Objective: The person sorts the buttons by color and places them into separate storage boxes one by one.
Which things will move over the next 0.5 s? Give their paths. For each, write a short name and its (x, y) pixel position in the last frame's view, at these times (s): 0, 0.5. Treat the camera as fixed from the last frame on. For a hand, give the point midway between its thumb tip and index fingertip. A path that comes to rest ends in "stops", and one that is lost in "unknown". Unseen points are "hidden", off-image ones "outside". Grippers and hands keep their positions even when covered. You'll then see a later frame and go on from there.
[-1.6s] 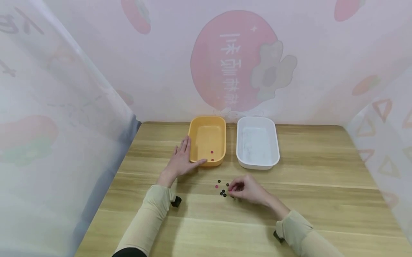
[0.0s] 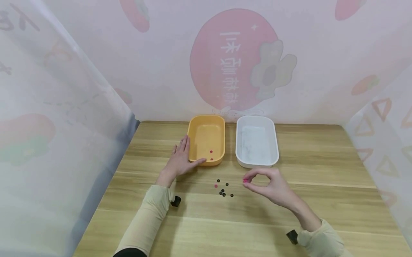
small pink button: (245, 181) (255, 174)
right hand: (236, 182) (246, 175)

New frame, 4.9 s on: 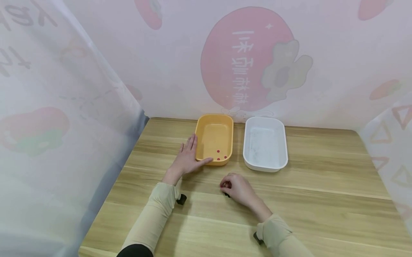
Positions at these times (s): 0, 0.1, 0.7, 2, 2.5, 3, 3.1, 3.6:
small pink button: (221, 186) (221, 186) (221, 186) hidden (232, 172) (238, 165) (238, 165) (241, 156)
right hand: (213, 187) (213, 187) (214, 187) (214, 182) (224, 173) (229, 166) (228, 165) (232, 157)

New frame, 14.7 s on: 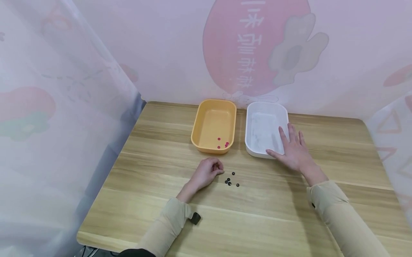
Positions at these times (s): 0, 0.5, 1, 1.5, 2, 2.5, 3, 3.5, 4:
small black button: hidden hidden hidden (224, 167) (225, 168) (228, 166) (234, 166) (237, 164) (237, 152)
left hand: (215, 170) (216, 170) (214, 166) (219, 169) (219, 169) (223, 167) (228, 166) (232, 165) (233, 154)

